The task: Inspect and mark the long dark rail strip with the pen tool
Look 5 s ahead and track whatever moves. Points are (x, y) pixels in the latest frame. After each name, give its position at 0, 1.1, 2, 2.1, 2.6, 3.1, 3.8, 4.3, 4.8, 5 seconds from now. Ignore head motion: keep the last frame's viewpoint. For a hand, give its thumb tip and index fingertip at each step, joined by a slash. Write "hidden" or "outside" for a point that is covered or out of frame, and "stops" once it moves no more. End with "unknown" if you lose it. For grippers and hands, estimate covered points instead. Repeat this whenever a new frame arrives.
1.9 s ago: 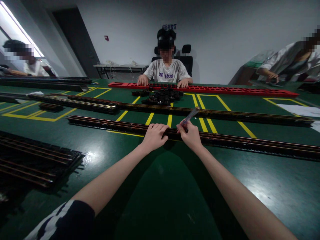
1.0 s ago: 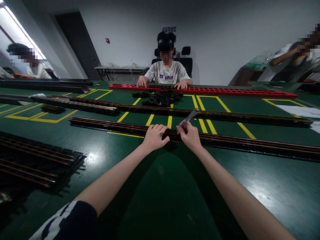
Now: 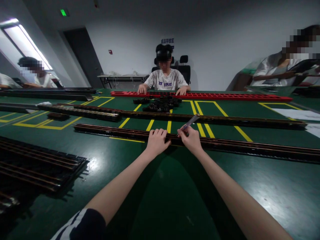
long dark rail strip: (167, 138) (165, 138) (164, 139) (164, 138) (164, 138) (164, 139) (162, 138) stops

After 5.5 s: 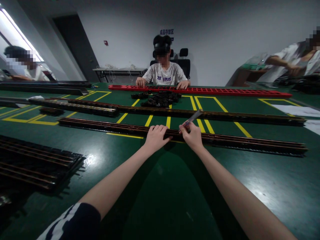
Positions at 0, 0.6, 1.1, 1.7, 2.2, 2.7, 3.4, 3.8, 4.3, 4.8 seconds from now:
gray pen tool: (191, 119) (199, 123) (204, 125) (207, 125) (207, 126) (207, 126) (211, 125) stops
left hand: (171, 136)/(168, 129) (171, 135)/(168, 129) (175, 136)/(172, 129) (181, 137)/(179, 130) stops
right hand: (179, 126)/(181, 128) (185, 126)/(186, 130) (189, 127)/(190, 132) (192, 128)/(193, 132) (191, 129)/(192, 133) (191, 129)/(193, 133) (195, 127)/(195, 133) stops

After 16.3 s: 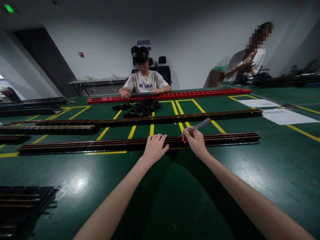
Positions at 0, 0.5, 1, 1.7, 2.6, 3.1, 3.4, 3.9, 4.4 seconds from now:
gray pen tool: (198, 127) (199, 134) (199, 131) stops
long dark rail strip: (142, 144) (141, 145) (140, 144) (134, 144) (133, 144) (133, 144) (133, 144) stops

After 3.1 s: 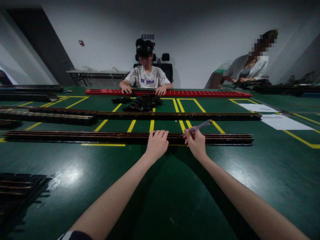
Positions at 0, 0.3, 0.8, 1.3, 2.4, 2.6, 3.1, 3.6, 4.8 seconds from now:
long dark rail strip: (133, 138) (133, 138) (133, 138) (130, 138) (129, 137) (127, 137) (126, 137) (125, 138) (121, 138)

